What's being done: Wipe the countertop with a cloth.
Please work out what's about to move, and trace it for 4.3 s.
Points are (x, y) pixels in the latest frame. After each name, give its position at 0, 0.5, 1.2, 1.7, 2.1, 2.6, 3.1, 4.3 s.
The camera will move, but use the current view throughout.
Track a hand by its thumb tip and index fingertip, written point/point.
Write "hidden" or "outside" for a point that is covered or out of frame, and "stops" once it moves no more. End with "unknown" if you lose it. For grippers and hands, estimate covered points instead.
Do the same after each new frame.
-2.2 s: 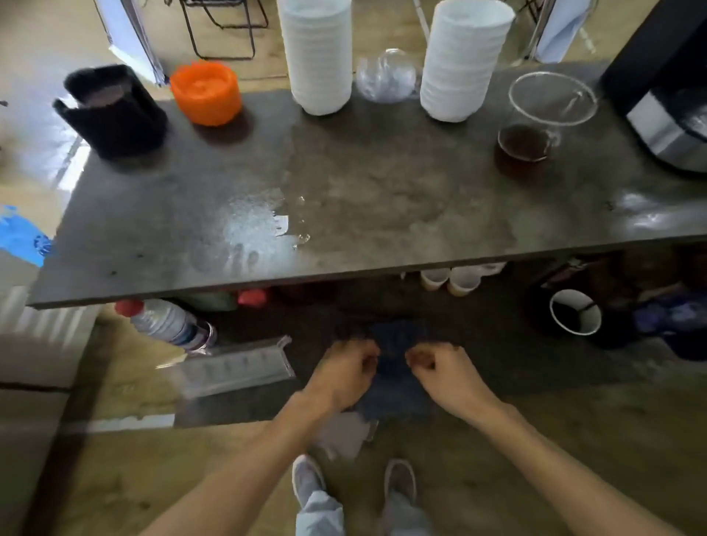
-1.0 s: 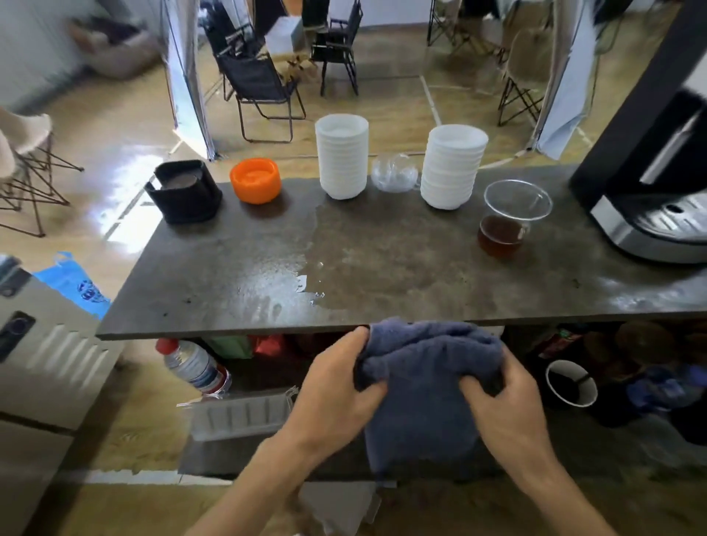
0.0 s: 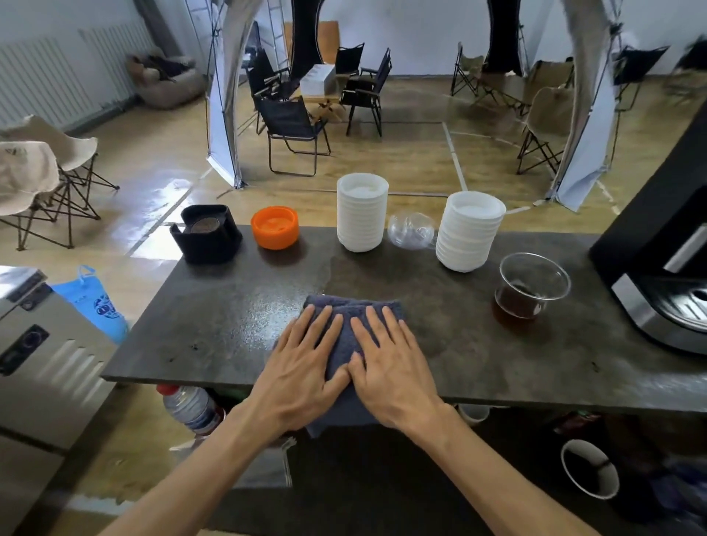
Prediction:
blue-gray cloth: (348, 354) (350, 367) (350, 347) (340, 301) (339, 320) (340, 348) (331, 345) (322, 335)
stack of translucent white lids: (361, 211) (361, 211) (361, 211) (361, 211) (361, 211) (361, 211) (361, 211) (269, 209)
left hand: (350, 358)/(338, 309) (350, 383)/(338, 330) (328, 345)/(339, 300) (335, 273)/(339, 242) (333, 298)/(337, 265) (332, 322)/(340, 285) (324, 310)/(336, 292) (295, 246)/(255, 213)
right hand: (355, 350)/(357, 313) (355, 374)/(362, 342) (372, 338)/(358, 296) (347, 274)/(352, 250) (340, 303)/(350, 272) (341, 329)/(356, 291) (339, 333)/(347, 291) (333, 318)/(340, 280)

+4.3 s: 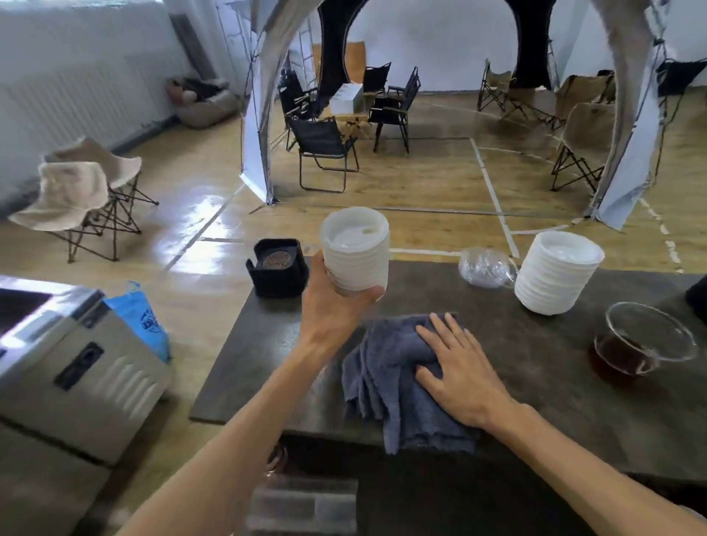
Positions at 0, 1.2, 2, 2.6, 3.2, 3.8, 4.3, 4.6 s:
blue-gray cloth: (403, 381) (413, 355) (408, 287) (406, 366) (413, 388) (412, 392) (411, 384) (410, 385)
stack of translucent white lids: (356, 252) (266, 290) stops
stack of orange lids: (343, 261) (343, 261) (343, 261) (343, 261) (334, 257) (424, 278) (466, 288) (471, 291)
left hand: (384, 291)/(341, 256) (410, 350)/(408, 321) (409, 277)/(404, 256) (406, 370)/(404, 335) (390, 383)/(389, 361) (394, 398)/(390, 361) (417, 381)/(408, 342) (434, 375)/(423, 333)
right hand: (417, 365)/(419, 321) (421, 340)/(417, 309) (414, 271)/(413, 251) (414, 366)/(410, 339) (321, 283)/(340, 231) (411, 304)/(426, 258) (445, 309)/(478, 271) (458, 305)/(491, 270)

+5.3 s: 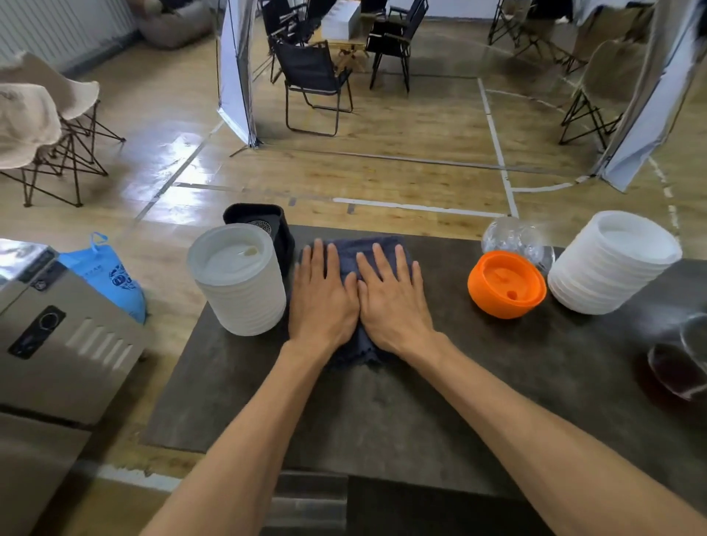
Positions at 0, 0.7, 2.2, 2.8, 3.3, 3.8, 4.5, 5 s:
blue-gray cloth: (356, 296) (357, 262) (408, 405) (408, 405) (408, 405) (408, 405) (408, 405) (411, 415)
stack of translucent white lids: (239, 277) (239, 277) (239, 277) (243, 276) (326, 224) (345, 208) (339, 208) (330, 223)
stack of orange lids: (506, 284) (506, 284) (506, 284) (496, 278) (473, 267) (404, 242) stops
left hand: (347, 272)/(324, 241) (352, 243)/(336, 219) (292, 313)/(196, 294) (291, 311)/(215, 296) (365, 266)/(300, 229) (353, 254)/(305, 225) (378, 241)/(318, 209) (385, 342)/(382, 298)
right hand: (361, 279)/(363, 249) (366, 248)/(368, 225) (482, 314)/(562, 279) (483, 309)/(530, 282) (453, 296)/(483, 273) (396, 271)/(421, 245) (386, 265)/(414, 244) (424, 298)/(446, 265)

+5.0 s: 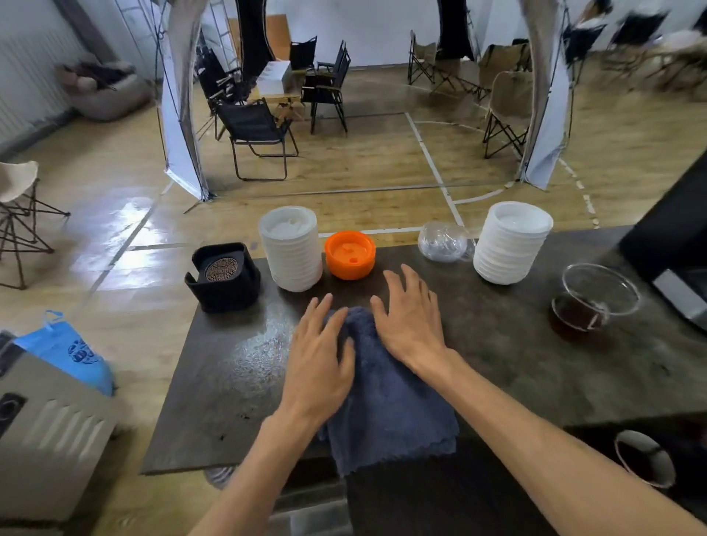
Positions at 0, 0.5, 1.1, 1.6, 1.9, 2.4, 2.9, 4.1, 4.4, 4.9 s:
blue-gray cloth: (381, 392) (398, 389) (482, 381) (499, 374) (547, 367) (566, 361) (625, 366) (528, 375) (524, 372) (524, 380)
clear plastic cup of coffee: (592, 297) (592, 297) (592, 297) (595, 295) (662, 288) (702, 282) outside (612, 256) stops
left hand: (349, 336)/(341, 301) (402, 353)/(384, 308) (514, 373)/(478, 316) (543, 365)/(507, 313) (607, 361)/(544, 300) (645, 386)/(611, 346) outside/(701, 338) (608, 379)/(576, 329) (601, 379)/(575, 330) (463, 224)/(418, 208)
right hand: (376, 295)/(389, 266) (409, 333)/(410, 301) (597, 339)/(640, 335) (565, 317)/(607, 284) (625, 312)/(669, 277) (670, 313)/(706, 274) (691, 297)/outside (585, 279)/(617, 253) (580, 297)/(608, 280) (496, 271)/(520, 240)

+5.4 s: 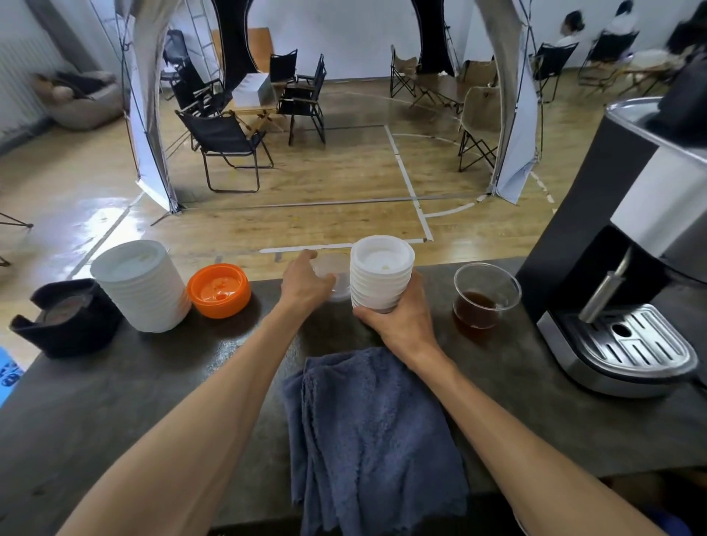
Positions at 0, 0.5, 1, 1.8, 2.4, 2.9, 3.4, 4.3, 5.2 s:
blue-gray cloth: (373, 437) (373, 437) (373, 437) (373, 437) (373, 437) (367, 430) (358, 342) (375, 365) (383, 373)
stack of white lids: (380, 273) (379, 274) (379, 275) (284, 281) (227, 322) stops
clear plastic lids: (333, 276) (321, 276) (385, 225) (281, 241) (216, 285) stops
left hand: (332, 273)/(314, 252) (321, 276)/(303, 263) (374, 219)/(369, 220) (268, 230)/(263, 241) (202, 269)/(170, 264) (360, 424)/(358, 396) (350, 321)/(341, 293) (372, 346)/(366, 313) (437, 365)/(390, 311)
right hand: (357, 310)/(379, 288) (358, 313)/(383, 293) (359, 318)/(380, 295) (254, 330)/(293, 276) (206, 373)/(256, 308) (370, 429)/(375, 391) (358, 318)/(360, 291) (381, 341)/(379, 314) (457, 318)/(495, 300)

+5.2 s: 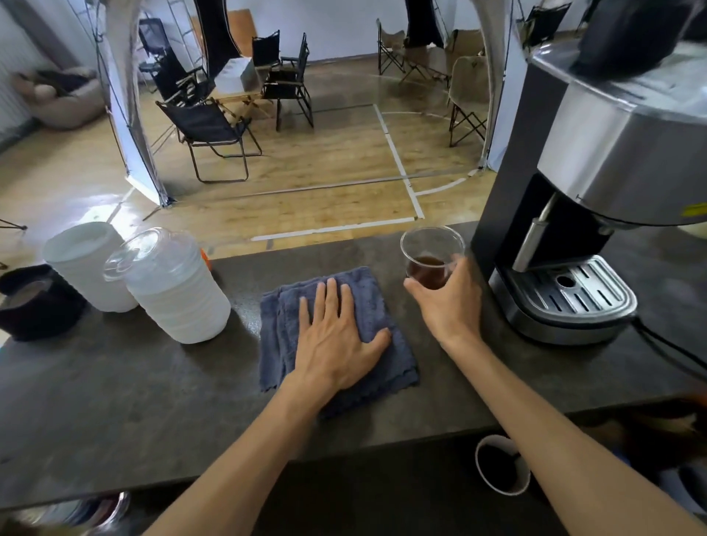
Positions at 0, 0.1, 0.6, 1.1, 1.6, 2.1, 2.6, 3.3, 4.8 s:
blue-gray cloth: (335, 337) (337, 329) (389, 270) (411, 342) (313, 357) (294, 362) (204, 427) outside (134, 437)
clear plastic cup of coffee: (431, 256) (429, 252) (440, 210) (427, 227) (422, 258) stops
left hand: (385, 326)/(342, 278) (386, 316)/(349, 272) (451, 268)/(434, 228) (487, 351)/(481, 302) (351, 345)/(340, 299) (337, 350)/(333, 310) (245, 431)/(260, 380) outside/(1, 399) (203, 466)/(200, 386)
right hand: (406, 280)/(445, 260) (408, 274)/(442, 256) (415, 232)/(454, 211) (403, 254)/(442, 235) (397, 281)/(435, 264) (365, 322)/(363, 328) (254, 413)/(276, 373) outside/(9, 392) (187, 448)/(213, 384)

